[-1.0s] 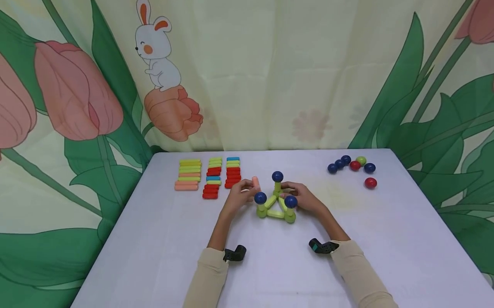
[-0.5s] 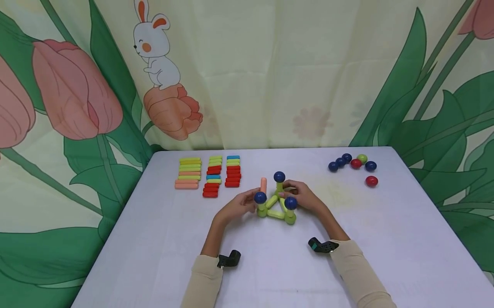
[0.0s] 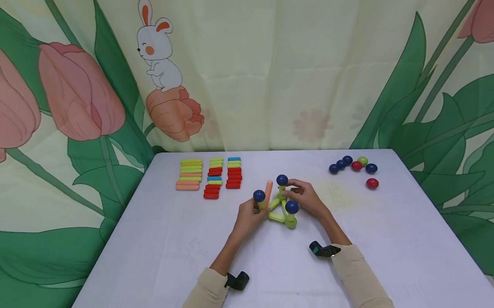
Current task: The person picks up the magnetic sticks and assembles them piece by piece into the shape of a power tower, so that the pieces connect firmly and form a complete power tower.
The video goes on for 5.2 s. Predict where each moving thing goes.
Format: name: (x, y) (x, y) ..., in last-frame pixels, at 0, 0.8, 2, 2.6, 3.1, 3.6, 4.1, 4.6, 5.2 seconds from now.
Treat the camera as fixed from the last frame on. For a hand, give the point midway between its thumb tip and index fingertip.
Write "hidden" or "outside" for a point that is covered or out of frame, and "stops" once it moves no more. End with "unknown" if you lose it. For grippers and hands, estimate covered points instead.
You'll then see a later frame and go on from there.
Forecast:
long pink magnetic stick: (268, 193) (272, 196) (278, 195) stops
long pink magnetic stick: (188, 187) (188, 187) (188, 187) (188, 188) (191, 194) (198, 190) (249, 196) (260, 198) (264, 199)
left hand: (270, 207) (269, 209) (183, 188) (185, 192) (190, 195) (202, 191) (254, 197) (266, 202) (270, 199)
right hand: (285, 190) (283, 193) (289, 203) stops

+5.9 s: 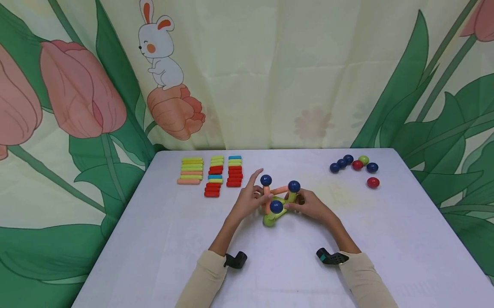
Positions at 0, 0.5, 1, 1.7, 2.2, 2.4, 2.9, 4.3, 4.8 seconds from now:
magnetic tower frame with green base and blue balls: (278, 201) (275, 199) (273, 201) (273, 201) (274, 202) (273, 203) (273, 205) (266, 207) (267, 216)
long pink magnetic stick: (279, 191) (281, 191) (280, 195) (280, 195) (280, 196) (281, 197) (281, 199) (275, 210) (268, 225)
long pink magnetic stick: (267, 199) (268, 189) (268, 190) (268, 190) (268, 191) (268, 192) (269, 193) (265, 195) (272, 209)
long pink magnetic stick: (188, 181) (188, 181) (188, 181) (190, 181) (188, 189) (188, 190) (199, 181) (251, 208) (252, 204)
left hand: (270, 183) (271, 182) (215, 178) (191, 184) (190, 191) (189, 192) (203, 184) (258, 204) (260, 202)
right hand: (288, 204) (291, 211) (293, 194) (281, 187) (278, 192) (277, 194) (279, 195) (279, 207) (281, 209)

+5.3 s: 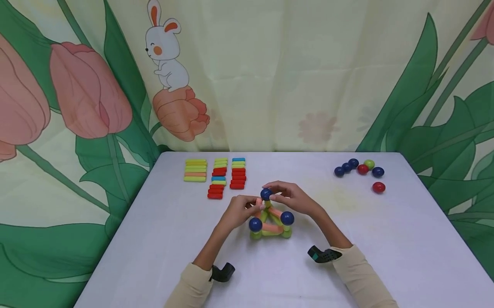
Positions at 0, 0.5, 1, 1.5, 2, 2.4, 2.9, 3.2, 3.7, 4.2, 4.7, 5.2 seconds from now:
magnetic tower frame with green base and blue balls: (270, 219) (270, 219) (270, 219) (273, 215) (276, 214) (276, 214) (276, 214) (276, 213) (277, 213) (278, 206) stops
long pink magnetic stick: (272, 228) (271, 228) (271, 229) (271, 224) (273, 222) (273, 222) (273, 221) (273, 220) (274, 220) (268, 206) (267, 202) (265, 199)
long pink magnetic stick: (276, 212) (276, 213) (277, 215) (281, 211) (284, 209) (284, 210) (285, 210) (285, 210) (285, 210) (286, 209) (285, 207) (281, 211)
long pink magnetic stick: (259, 207) (262, 210) (263, 211) (268, 204) (272, 203) (272, 203) (273, 202) (274, 202) (275, 203) (278, 196) stops
short red magnetic stick: (215, 197) (215, 197) (216, 198) (217, 199) (249, 190) (257, 193) (265, 190) (270, 193) (272, 197) (278, 188) stops
left hand: (267, 206) (269, 208) (234, 200) (222, 201) (253, 190) (261, 195) (268, 199) (272, 200) (273, 202) (267, 188) (222, 189) (223, 200)
right hand: (270, 193) (270, 193) (269, 204) (277, 200) (283, 200) (282, 195) (286, 189) (286, 189) (287, 189) (288, 200) (289, 205) (288, 212)

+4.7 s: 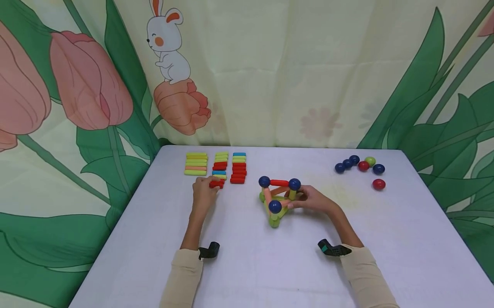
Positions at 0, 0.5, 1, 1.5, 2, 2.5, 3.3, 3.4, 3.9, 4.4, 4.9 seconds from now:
short red magnetic stick: (216, 186) (219, 191) (251, 187) (261, 192) (264, 192) (266, 195) (269, 183) stops
short red magnetic stick: (238, 181) (238, 181) (238, 181) (238, 181) (238, 181) (238, 181) (238, 181) (238, 181) (239, 188) (248, 176) (255, 191)
left hand: (223, 184) (224, 194) (253, 187) (266, 193) (269, 194) (271, 197) (244, 182) (240, 182) (243, 189) (253, 178) (271, 187)
right hand: (290, 201) (288, 207) (286, 209) (286, 209) (286, 209) (286, 208) (284, 208) (285, 208) (285, 207) (293, 205) (301, 195)

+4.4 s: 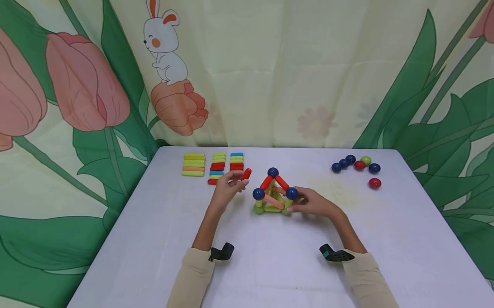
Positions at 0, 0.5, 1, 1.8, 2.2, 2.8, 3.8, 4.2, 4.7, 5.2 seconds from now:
short red magnetic stick: (245, 175) (252, 190) (275, 192) stops
short red magnetic stick: (236, 177) (236, 177) (236, 177) (236, 177) (236, 177) (236, 177) (272, 161) stops
left hand: (250, 178) (268, 187) (275, 193) (274, 193) (248, 180) (240, 178) (275, 162) (275, 164) (268, 163) (222, 180)
right hand: (290, 205) (298, 194) (298, 192) (294, 193) (290, 193) (285, 199) stops

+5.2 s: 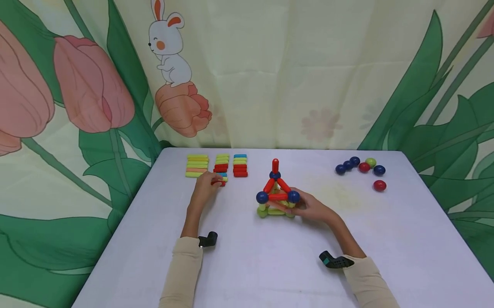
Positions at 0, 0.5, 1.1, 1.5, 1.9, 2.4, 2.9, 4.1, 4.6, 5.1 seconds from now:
short red magnetic stick: (218, 183) (221, 187) (263, 176) (293, 183) (296, 187) stops
short red magnetic stick: (240, 175) (240, 175) (240, 175) (240, 175) (240, 175) (241, 174) (241, 174) (262, 186) stops
left hand: (225, 181) (225, 188) (267, 178) (297, 183) (301, 188) (253, 166) (247, 177) (266, 185) (267, 194) (267, 197)
right hand: (288, 202) (287, 202) (287, 202) (288, 201) (288, 203) (288, 206) (288, 205) (287, 204) (291, 203) (359, 170)

